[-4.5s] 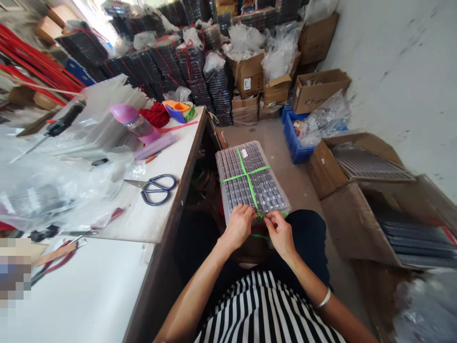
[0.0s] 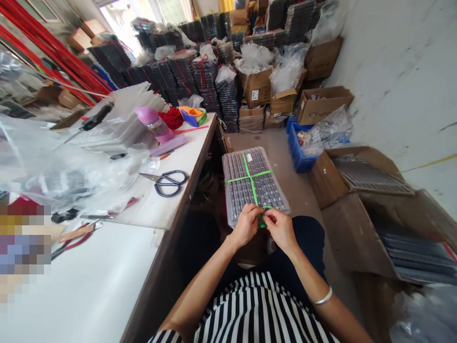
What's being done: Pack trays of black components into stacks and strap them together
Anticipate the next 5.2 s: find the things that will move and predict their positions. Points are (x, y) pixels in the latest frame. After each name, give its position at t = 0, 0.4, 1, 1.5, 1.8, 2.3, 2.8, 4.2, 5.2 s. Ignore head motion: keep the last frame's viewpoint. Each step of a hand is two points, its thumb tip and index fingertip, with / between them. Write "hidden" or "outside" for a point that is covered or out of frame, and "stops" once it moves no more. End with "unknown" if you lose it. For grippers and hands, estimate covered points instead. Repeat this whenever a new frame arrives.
green plastic strap: (256, 197) (255, 196) (255, 199) (256, 199) (257, 200) (258, 210) (255, 201) (255, 197) (257, 201)
dark blue-handled scissors: (164, 181) (164, 181) (164, 181) (164, 181) (164, 181) (164, 181) (164, 181) (164, 181) (273, 251)
left hand: (256, 216)/(265, 214) (260, 221)/(262, 220) (256, 224)/(258, 230) (258, 216)/(259, 224) (261, 229)/(263, 231) (252, 221)/(253, 224) (256, 221)/(253, 228) (258, 227)/(257, 234) (266, 241)/(269, 239)
right hand: (266, 215)/(264, 218) (268, 212)/(259, 212) (264, 197)/(259, 202) (265, 197)/(259, 197) (264, 196)/(259, 190) (228, 191)/(219, 188) (267, 219)/(267, 228) (260, 204)/(260, 214) (268, 262)/(263, 233)

